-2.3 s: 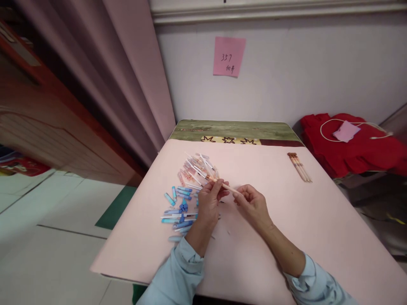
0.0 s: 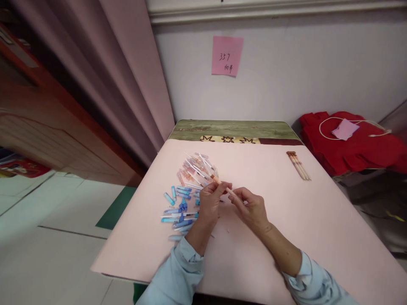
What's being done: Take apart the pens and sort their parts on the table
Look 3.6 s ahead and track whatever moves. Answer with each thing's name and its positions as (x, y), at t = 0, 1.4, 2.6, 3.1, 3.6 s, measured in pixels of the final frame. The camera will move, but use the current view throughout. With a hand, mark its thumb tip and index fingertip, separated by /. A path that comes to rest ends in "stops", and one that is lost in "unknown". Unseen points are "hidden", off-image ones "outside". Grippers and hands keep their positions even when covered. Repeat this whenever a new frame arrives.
peach-colored pen: (228, 190) (229, 190) (232, 186) (238, 184) (238, 182)
left hand: (228, 183)/(229, 185) (219, 180)/(222, 183) (229, 186)/(226, 185) (219, 180)/(220, 180) (215, 179)/(217, 179)
right hand: (231, 197)/(231, 197) (236, 191)/(234, 198) (241, 188)/(240, 184) (244, 184)/(243, 181) (244, 184)/(241, 180)

